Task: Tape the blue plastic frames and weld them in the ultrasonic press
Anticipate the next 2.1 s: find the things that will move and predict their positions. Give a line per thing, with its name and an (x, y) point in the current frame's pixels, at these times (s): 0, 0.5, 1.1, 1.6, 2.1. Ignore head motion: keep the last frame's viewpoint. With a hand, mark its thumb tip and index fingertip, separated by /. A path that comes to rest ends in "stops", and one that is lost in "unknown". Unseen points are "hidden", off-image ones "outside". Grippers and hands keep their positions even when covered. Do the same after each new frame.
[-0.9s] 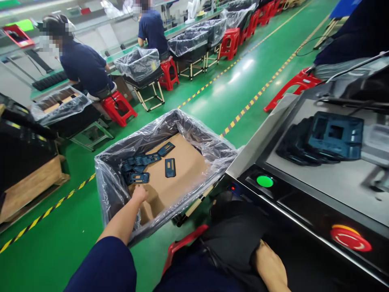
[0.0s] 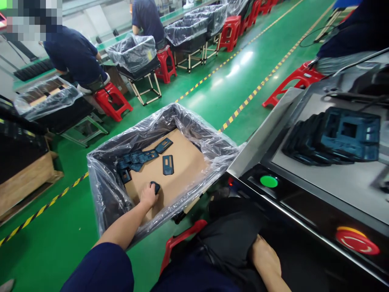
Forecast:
stack of blue plastic frames: (155, 187) (158, 192) (170, 166) (171, 163) (174, 166)
left hand: (158, 194)/(155, 186) (162, 185)/(159, 183) (172, 179)/(169, 175) (172, 168)/(166, 165) (176, 168)/(174, 167)

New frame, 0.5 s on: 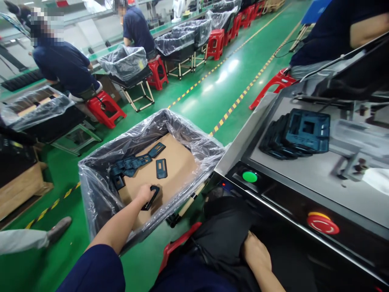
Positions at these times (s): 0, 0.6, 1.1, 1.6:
stack of blue plastic frames: (152, 196) (163, 169) (164, 167) (167, 169)
left hand: (156, 189)/(153, 187) (165, 182)/(163, 178) (165, 171)/(159, 169) (169, 171)/(167, 171)

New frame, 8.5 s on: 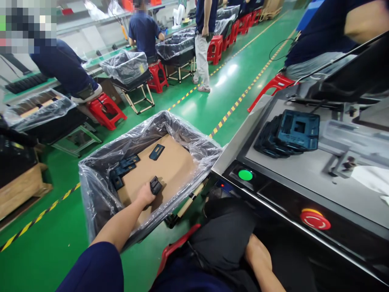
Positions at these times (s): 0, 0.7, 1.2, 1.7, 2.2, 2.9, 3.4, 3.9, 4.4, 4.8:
stack of blue plastic frames: (155, 186) (158, 176) (158, 180) (237, 277) (245, 285) (246, 285) (242, 278) stops
left hand: (156, 195)/(152, 185) (157, 179)/(153, 176) (149, 181)/(156, 179) unknown
right hand: (245, 242)/(238, 234) (245, 239)/(239, 232) (244, 230)/(247, 220) (275, 276)/(259, 233) (267, 277)/(255, 239) (260, 277)/(259, 248) (268, 250)/(252, 247) (269, 256)/(254, 251) (275, 256)/(254, 246) (250, 254)/(247, 238)

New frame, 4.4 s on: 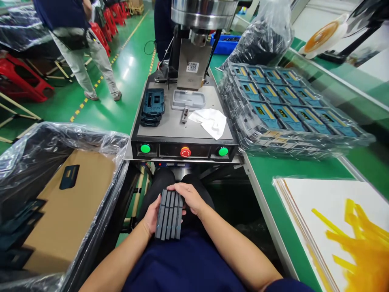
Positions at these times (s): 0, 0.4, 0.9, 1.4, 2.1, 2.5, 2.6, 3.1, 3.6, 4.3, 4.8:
stack of blue plastic frames: (170, 215) (169, 215) (168, 214) (167, 215) (166, 215) (166, 207) (165, 209) (164, 213) (164, 212) (167, 204) (163, 204)
left hand: (161, 194)/(181, 203) (162, 194)/(180, 202) (162, 193)/(182, 203) (160, 195)/(173, 200) (156, 196)/(167, 199) (164, 222)/(160, 190) (164, 224)/(161, 193) (162, 227)/(159, 197) (163, 223)/(162, 199) (158, 220)/(156, 188) (152, 216)/(148, 190)
right hand: (174, 186)/(168, 190) (164, 197)/(164, 188) (164, 193)/(164, 188) (165, 197)/(169, 177) (177, 183)/(181, 170) (168, 224)/(172, 185) (168, 224)/(171, 188) (168, 226)/(169, 190) (162, 233)/(157, 200) (177, 216)/(176, 193) (171, 216)/(171, 189)

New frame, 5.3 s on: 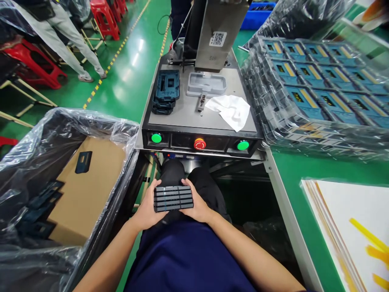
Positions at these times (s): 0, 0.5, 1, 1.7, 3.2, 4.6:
stack of blue plastic frames: (173, 198) (177, 201) (182, 205) (168, 204) (174, 66) hidden
left hand: (167, 209)/(156, 180) (175, 210)/(173, 180) (183, 223)/(178, 183) (167, 203)/(177, 194) (181, 68)/(179, 66) unknown
right hand: (180, 210)/(187, 179) (184, 211)/(185, 182) (184, 214)/(187, 191) (187, 199)/(170, 188) (219, 173)/(211, 159) (218, 171)/(209, 163)

